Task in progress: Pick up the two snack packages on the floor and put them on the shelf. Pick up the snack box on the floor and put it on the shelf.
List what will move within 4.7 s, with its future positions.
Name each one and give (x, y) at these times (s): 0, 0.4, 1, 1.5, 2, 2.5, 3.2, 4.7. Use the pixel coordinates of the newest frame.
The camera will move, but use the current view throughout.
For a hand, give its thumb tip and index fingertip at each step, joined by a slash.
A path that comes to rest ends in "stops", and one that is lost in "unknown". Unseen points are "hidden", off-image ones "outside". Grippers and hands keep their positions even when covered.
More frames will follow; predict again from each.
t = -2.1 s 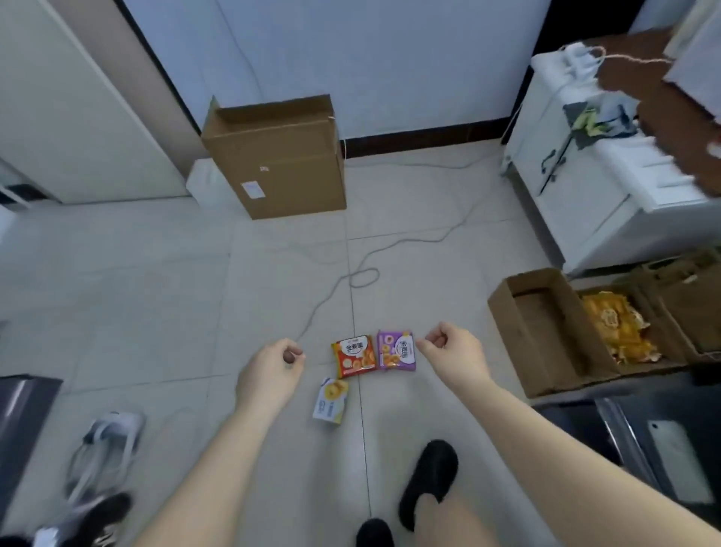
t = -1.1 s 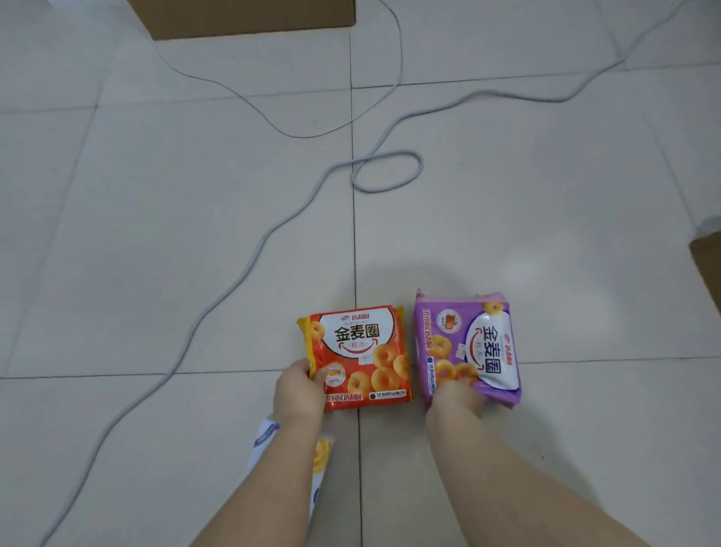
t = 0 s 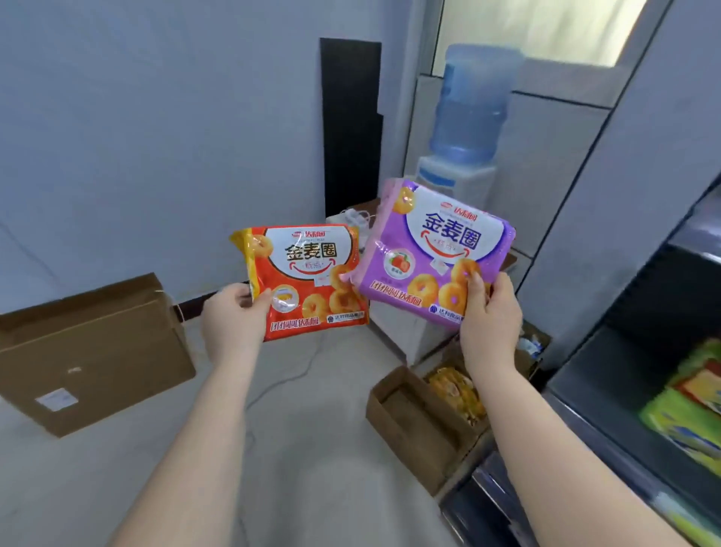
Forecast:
red ring-cake snack package: (306, 280) (549, 167) outside outside outside stops
purple ring-cake snack package: (434, 253) outside outside outside stops
left hand: (268, 285)/(263, 290) (517, 162)/(500, 168) (684, 128)/(671, 132) outside outside/(697, 181) (236, 500)/(233, 499) outside outside/(714, 328)
right hand: (472, 266)/(471, 275) outside outside outside outside (306, 486)/(315, 480) outside outside

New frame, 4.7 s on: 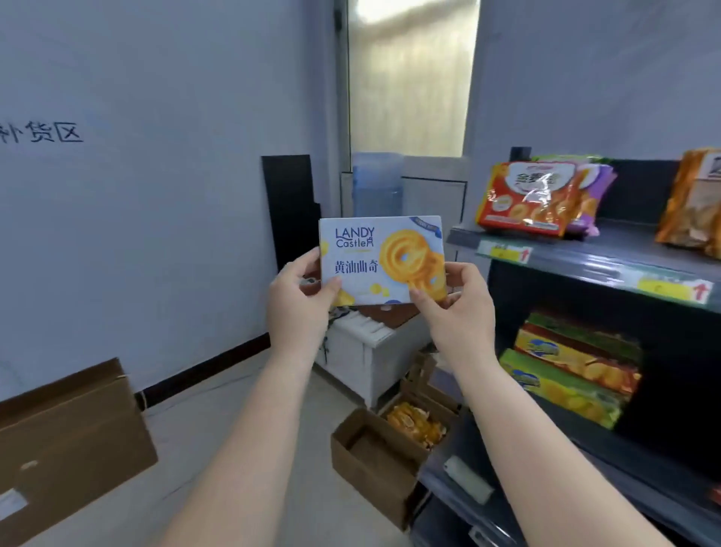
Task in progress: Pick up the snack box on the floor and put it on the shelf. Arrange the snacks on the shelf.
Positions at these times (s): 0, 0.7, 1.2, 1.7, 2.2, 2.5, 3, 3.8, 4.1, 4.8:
purple ring-cake snack package: (593, 199) (593, 199) (593, 199) (593, 199) (593, 199) (593, 199) (574, 178) (553, 176) (548, 185) (569, 183)
Landy Castle butter cookie box: (382, 261) outside outside outside stops
left hand: (339, 275)/(323, 244) outside outside outside (516, 136)/(516, 143) (502, 154)/(502, 157) (525, 174)/(523, 179) (521, 167)/(521, 170) (507, 169)/(499, 181) (507, 194)/(509, 182)
right hand: (411, 285)/(433, 268) outside outside outside (600, 140)/(606, 146) (599, 147)/(605, 153) (581, 174)/(593, 177) (577, 164)/(588, 168) (578, 165)/(612, 168) (554, 189)/(572, 183)

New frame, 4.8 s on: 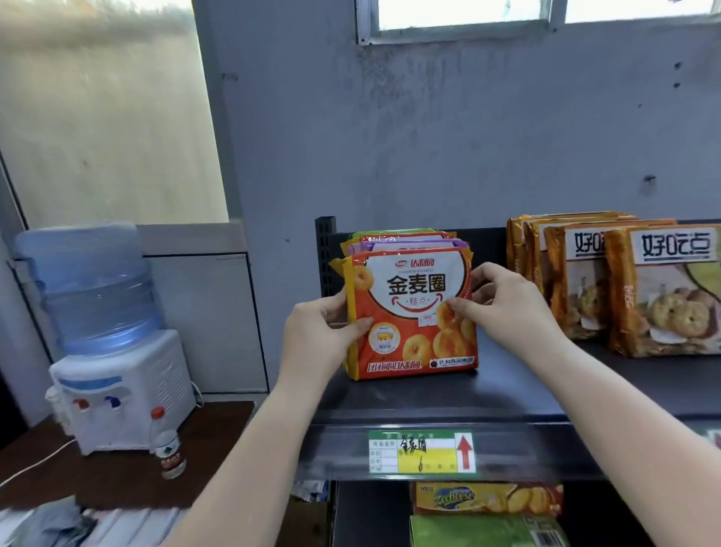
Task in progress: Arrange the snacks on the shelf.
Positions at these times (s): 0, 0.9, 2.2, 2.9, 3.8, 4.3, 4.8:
red ring-cake snack package: (409, 312) (359, 317) (359, 317) (359, 317) (359, 317) (359, 317) hidden
orange walnut cookie package: (669, 290) (669, 290) (658, 295) (605, 298) (556, 299) stops
left hand: (377, 317)/(368, 290) (594, 220)/(574, 216) (643, 266)/(613, 267) (604, 245)/(571, 223) outside outside outside
right hand: (442, 296)/(458, 281) (713, 194)/(713, 200) (704, 249)/(712, 259) (687, 239)/(696, 236) outside outside outside

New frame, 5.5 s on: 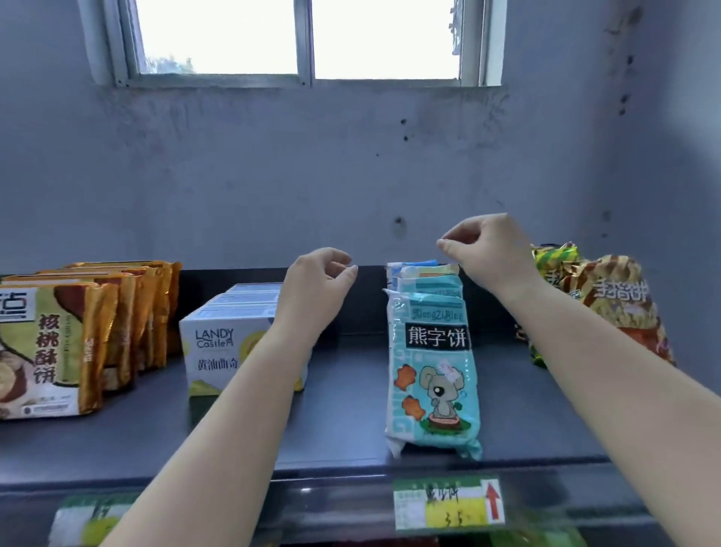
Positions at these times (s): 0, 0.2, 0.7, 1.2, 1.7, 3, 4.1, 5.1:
teal koala biscuit bag: (434, 372) (434, 372) (434, 372) (434, 372) (434, 372) (449, 367) (420, 373) (420, 373)
teal koala biscuit bag: (430, 286) (430, 286) (430, 286) (424, 288) (421, 288) stops
yellow-topped biscuit bag: (429, 271) (429, 271) (418, 272) (419, 272) (410, 271) stops
red striped finger biscuit bag: (622, 307) (622, 307) (622, 307) (622, 307) (622, 307) (622, 307) (573, 328) (580, 332)
green striped finger biscuit bag: (554, 271) (554, 271) (554, 271) (554, 271) (554, 271) (554, 271) (548, 302) (601, 262)
left hand: (355, 264)/(354, 261) (377, 263)/(378, 266) (396, 265)/(404, 285) (395, 261)/(406, 278) (382, 265)/(393, 274) (423, 343)/(430, 331) (553, 300)/(558, 310) (560, 270)/(571, 286)
right hand: (439, 238)/(437, 244) (457, 254)/(456, 258) (438, 268)/(431, 274) (440, 270)/(427, 273) (435, 274)/(424, 274) (451, 319)/(442, 307) (632, 282)/(627, 291) (648, 266)/(657, 263)

